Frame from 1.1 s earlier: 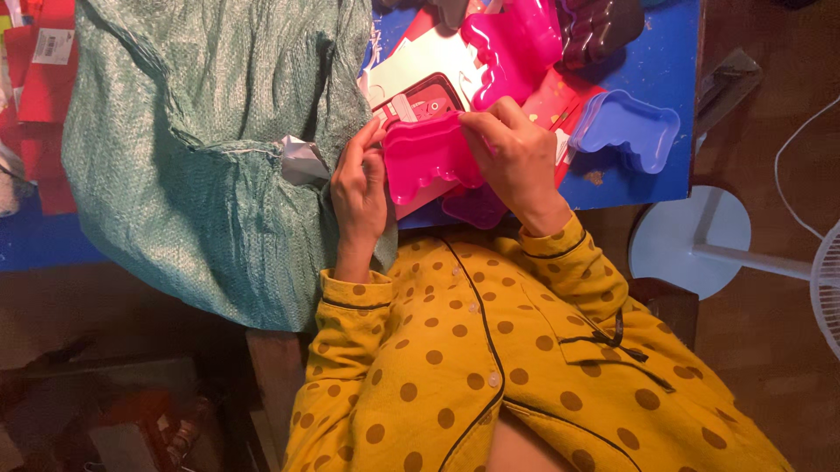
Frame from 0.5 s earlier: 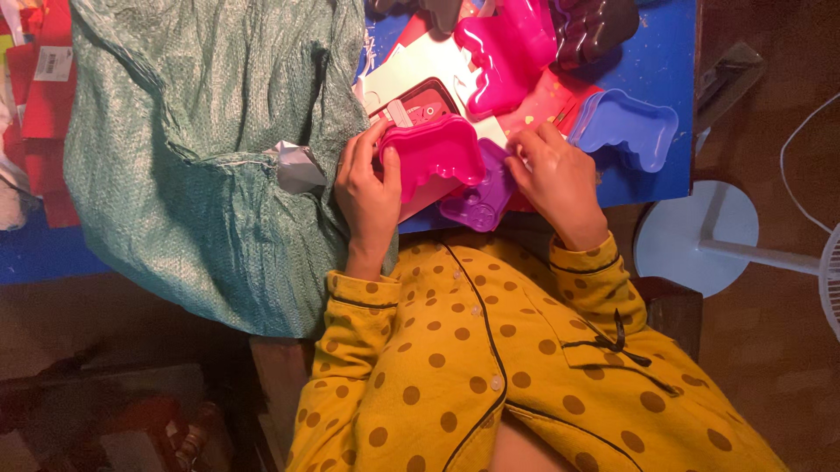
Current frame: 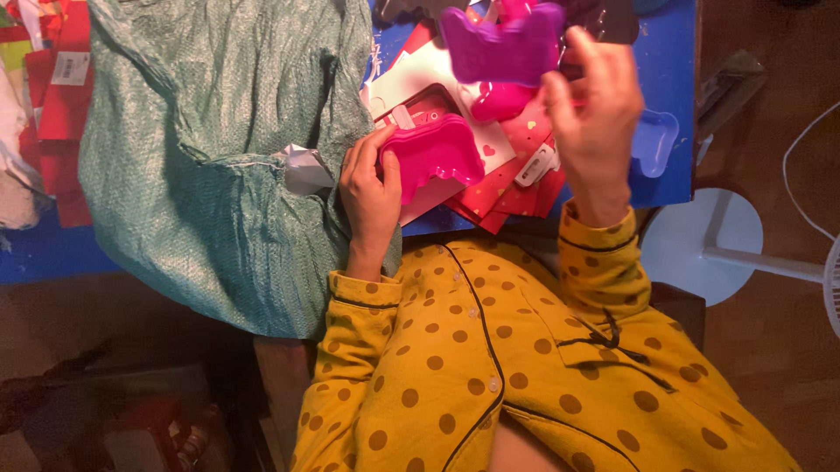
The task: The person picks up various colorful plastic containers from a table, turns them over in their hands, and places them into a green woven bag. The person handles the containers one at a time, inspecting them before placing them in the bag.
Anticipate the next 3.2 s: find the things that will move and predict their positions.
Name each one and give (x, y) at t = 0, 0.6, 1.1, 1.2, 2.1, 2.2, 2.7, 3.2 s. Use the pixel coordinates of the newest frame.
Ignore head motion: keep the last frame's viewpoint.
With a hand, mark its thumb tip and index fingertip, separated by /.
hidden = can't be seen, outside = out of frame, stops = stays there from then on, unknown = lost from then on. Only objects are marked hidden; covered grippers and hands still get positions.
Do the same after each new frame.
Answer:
purple controller-shaped lid: (503, 46) (438, 45) stops
pink controller-shaped container: (504, 87) (504, 87) (515, 64) (518, 65) (452, 158) (442, 160) (441, 157) (434, 154)
left hand: (389, 151)/(390, 128) (392, 154)/(393, 126) (403, 155)/(389, 130) (413, 156)/(405, 133) (426, 165)/(395, 119) (410, 164)/(370, 116) (404, 158)/(400, 125) (385, 155)/(392, 126)
right hand: (555, 78)/(569, 38) (463, 134)/(470, 104) (523, 88)/(532, 83) (524, 100)/(530, 97) (483, 139)/(485, 118) (475, 135)/(473, 125) (470, 137)/(465, 122) (448, 127)/(441, 107)

